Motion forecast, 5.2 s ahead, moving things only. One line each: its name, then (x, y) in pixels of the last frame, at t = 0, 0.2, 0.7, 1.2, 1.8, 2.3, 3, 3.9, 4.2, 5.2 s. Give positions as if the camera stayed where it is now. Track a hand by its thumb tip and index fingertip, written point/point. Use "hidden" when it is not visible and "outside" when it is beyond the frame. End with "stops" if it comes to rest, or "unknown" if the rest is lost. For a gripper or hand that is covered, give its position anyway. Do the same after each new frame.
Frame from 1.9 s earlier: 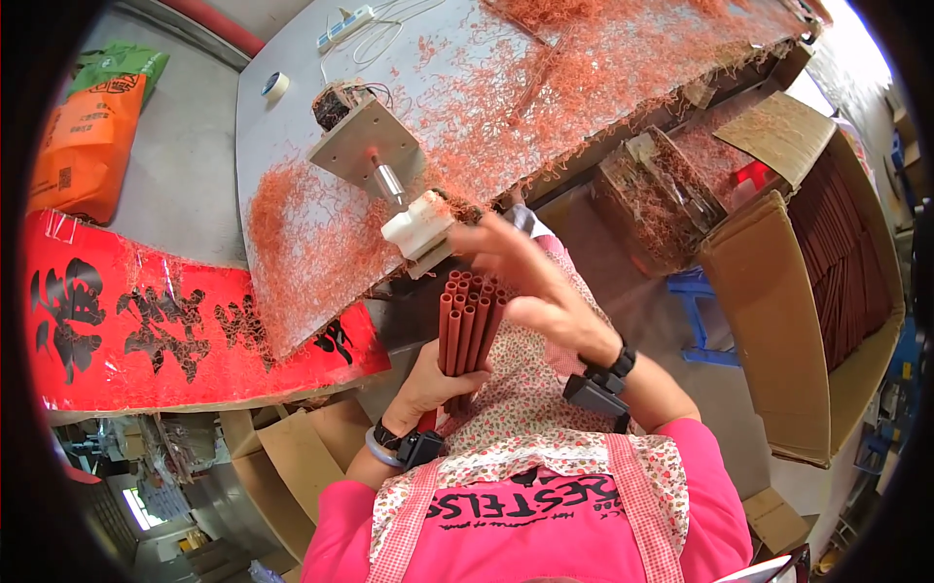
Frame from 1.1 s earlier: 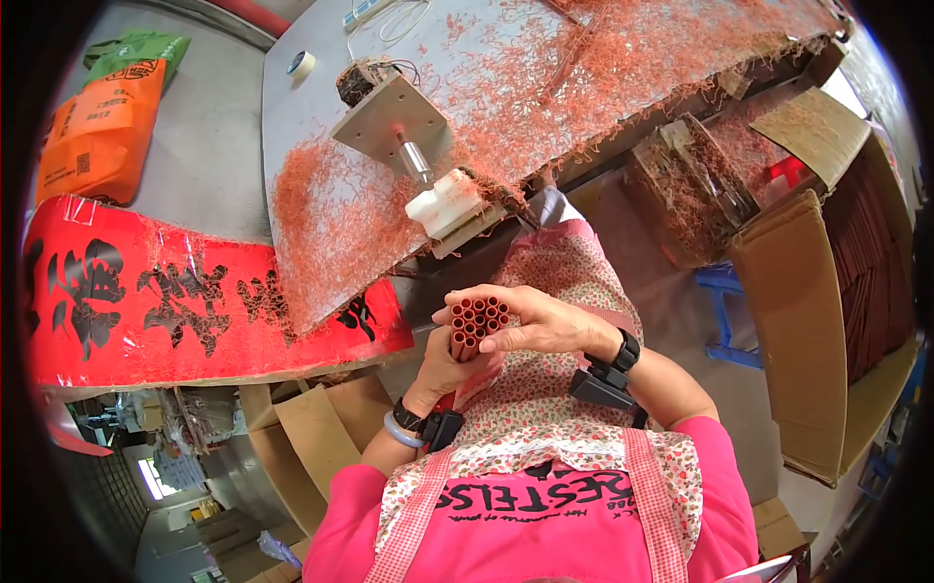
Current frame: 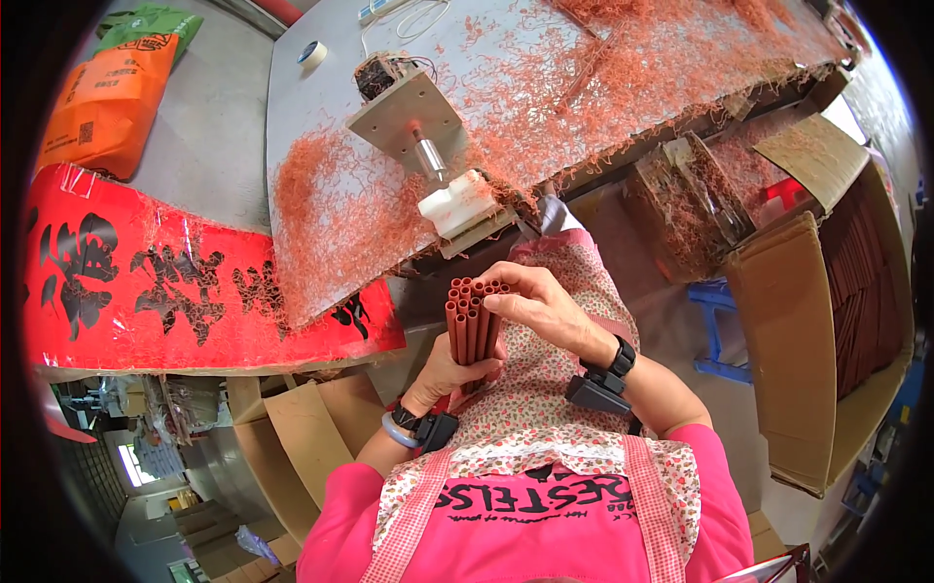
bundle of dark red tubes: (471, 328) (469, 329) (447, 334) (446, 332) (395, 325) (419, 320) (394, 309) (388, 300) (405, 289) (390, 318)
pair of dark red tubes: hidden hidden hidden (420, 269) (453, 263) (431, 272) (447, 273) (419, 255) (441, 233) (425, 265)
left hand: (499, 367)/(493, 336) (496, 367)/(492, 343) (474, 370)/(477, 343) (459, 367)/(460, 351) (418, 348)/(426, 328) (433, 354)/(447, 326) (416, 318)/(418, 299) (407, 314)/(410, 296) (425, 300)/(427, 283) (403, 329)/(417, 303)
right hand: (487, 305)/(471, 290) (485, 302)/(470, 296) (454, 300)/(450, 300) (416, 248)/(407, 243) (480, 178)/(451, 187) (442, 192)/(432, 209) (437, 268)/(435, 262) (412, 246)/(414, 253) (437, 241)/(439, 234) (419, 278)/(417, 268)

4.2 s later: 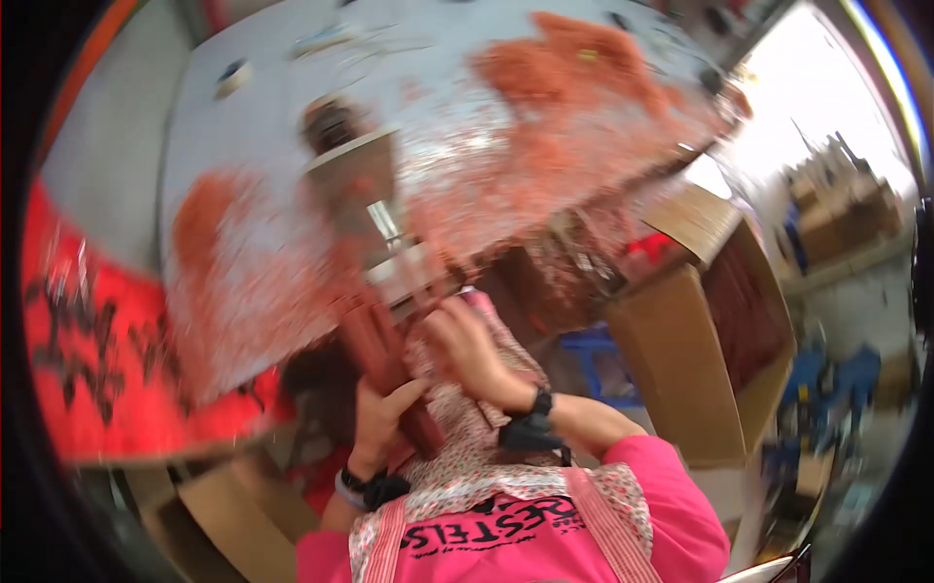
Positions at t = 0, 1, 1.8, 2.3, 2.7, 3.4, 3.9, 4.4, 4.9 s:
bundle of dark red tubes: (388, 372) (383, 407) (507, 369) (668, 480) (663, 504) (696, 514) (615, 475) (457, 377) (569, 351)
pair of dark red tubes: (433, 309) (425, 345) hidden hidden hidden hidden hidden hidden hidden
left hand: (418, 382)/(410, 363) (411, 417)/(406, 386) (536, 384)/(517, 352) (657, 493)/(655, 448) (644, 528)/(662, 489) (687, 535)/(694, 506) (618, 506)/(621, 467) (481, 427)/(488, 375) (562, 401)/(567, 366)
right hand: (433, 318)/(428, 310) (425, 360)/(411, 349) (523, 405)/(521, 358) (705, 451)/(702, 411) (704, 459)/(699, 440) (746, 458)/(742, 445) (639, 403)/(619, 382) (566, 418)/(569, 410) (617, 394)/(621, 366)

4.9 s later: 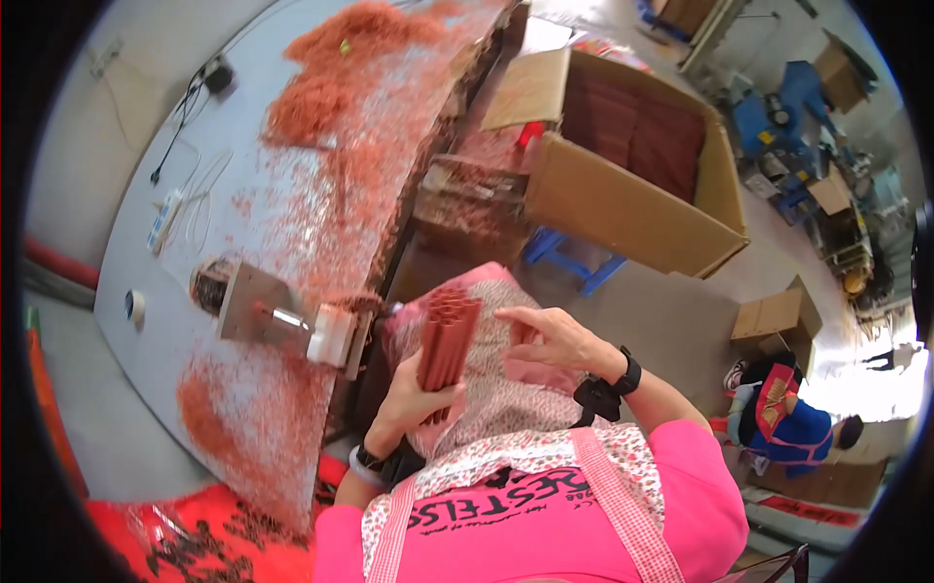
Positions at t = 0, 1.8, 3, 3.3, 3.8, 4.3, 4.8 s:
bundle of dark red tubes: (444, 350) (542, 353) (591, 365) (641, 354) (590, 362) (470, 417) (453, 429)
left hand: (462, 387)/(453, 359) (554, 387)/(539, 372) (595, 395)/(579, 384) (631, 397)/(615, 372) (589, 401)/(570, 369) (487, 433)/(467, 413) (469, 440)/(444, 424)
right hand: (510, 351)/(501, 327) (578, 312)/(552, 311) (626, 320)/(605, 318) (682, 310)/(661, 311) (634, 326)/(611, 322) (495, 416)/(467, 390) (481, 427)/(445, 408)

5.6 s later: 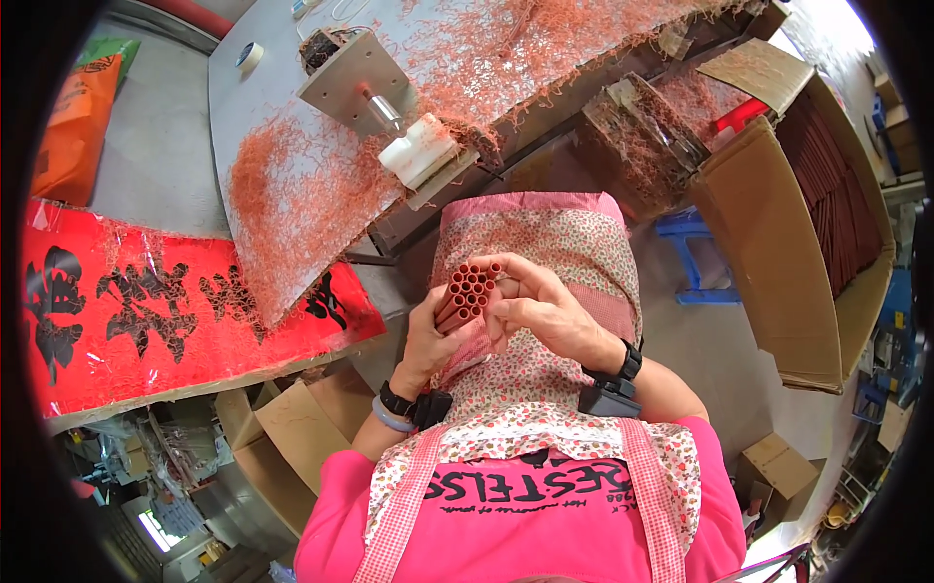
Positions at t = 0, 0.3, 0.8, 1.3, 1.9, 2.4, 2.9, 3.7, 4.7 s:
bundle of dark red tubes: (464, 296) (458, 301) (456, 302) (475, 307) (464, 299) (458, 335) (432, 296) (491, 310) (483, 313)
left hand: (473, 323)/(462, 286) (475, 333)/(470, 298) (473, 336)/(469, 304) (494, 348)/(491, 298) (485, 347)/(489, 308) (434, 330)/(473, 317) (468, 330)/(465, 307) (505, 341)/(503, 307) (497, 349)/(493, 311)
right hand: (499, 308)/(473, 263) (496, 310)/(471, 269) (496, 308)/(476, 258) (504, 326)/(471, 268) (493, 307)/(481, 257) (524, 311)/(512, 294) (498, 343)/(485, 294) (500, 341)/(481, 293) (483, 298)/(465, 284)

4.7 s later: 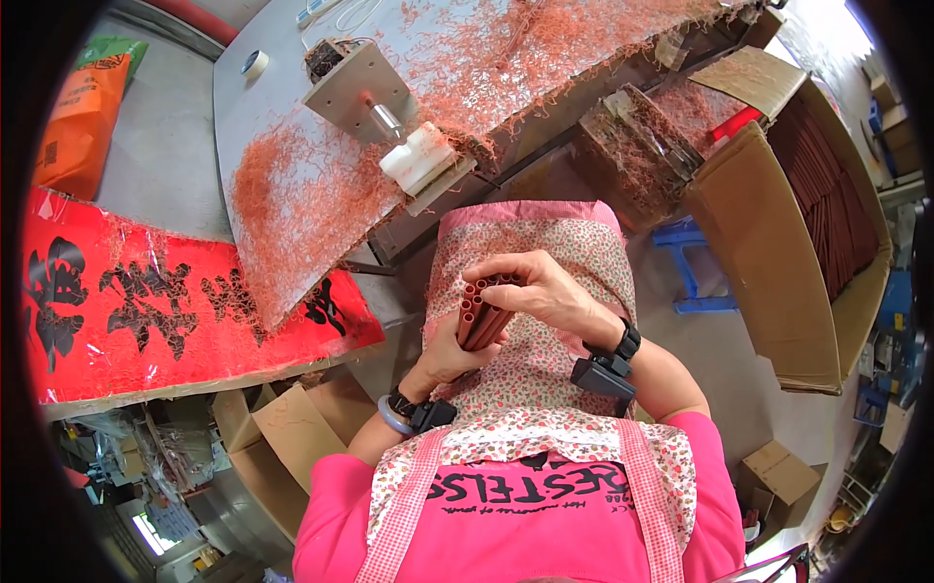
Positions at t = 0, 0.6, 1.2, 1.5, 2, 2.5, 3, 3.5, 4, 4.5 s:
bundle of dark red tubes: (485, 312) (472, 320) (477, 310) (474, 312) (469, 321) (467, 323) (474, 327) (481, 327) (474, 319) (477, 316)
left hand: (498, 349)/(494, 312) (492, 350)/(488, 303) (490, 351)/(487, 297) (490, 351)/(486, 295) (486, 359)/(487, 309) (485, 361)/(485, 313) (488, 364)/(492, 315) (489, 364)/(498, 328) (489, 357)/(493, 314) (491, 351)/(493, 330)
right hand: (487, 295)/(469, 282) (469, 289)/(464, 291) (499, 236)/(465, 273) (471, 293)/(464, 290) (473, 270)/(463, 279) (460, 294)/(448, 294) (465, 296)/(457, 303) (489, 242)/(471, 267) (494, 263)/(480, 266) (495, 294)/(472, 287)

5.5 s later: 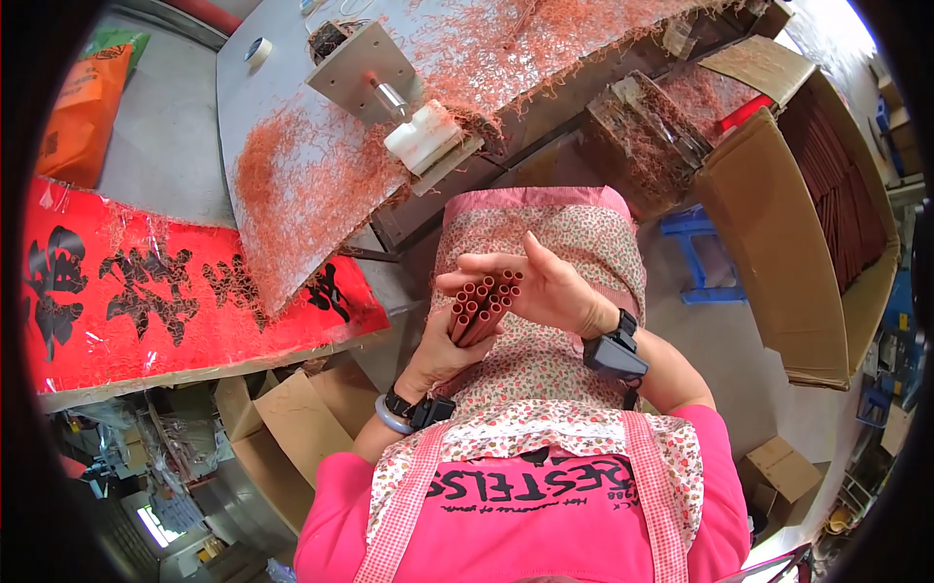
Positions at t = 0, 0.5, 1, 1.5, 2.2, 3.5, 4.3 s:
bundle of dark red tubes: (479, 310) (485, 304) (482, 309) (458, 313) (244, 454) (339, 467) hidden
left hand: (494, 341)/(496, 307) (500, 341)/(504, 307) (498, 348)/(501, 312) (480, 350)/(479, 320) (237, 444)/(236, 444) (334, 471)/(344, 485) (310, 430)/(313, 435)
right hand: (529, 231)/(456, 262) (538, 221)/(468, 250) (536, 228)/(468, 256) (504, 234)/(438, 263) (459, 332)/(440, 336) (464, 320)/(457, 320) (475, 317)/(471, 317)

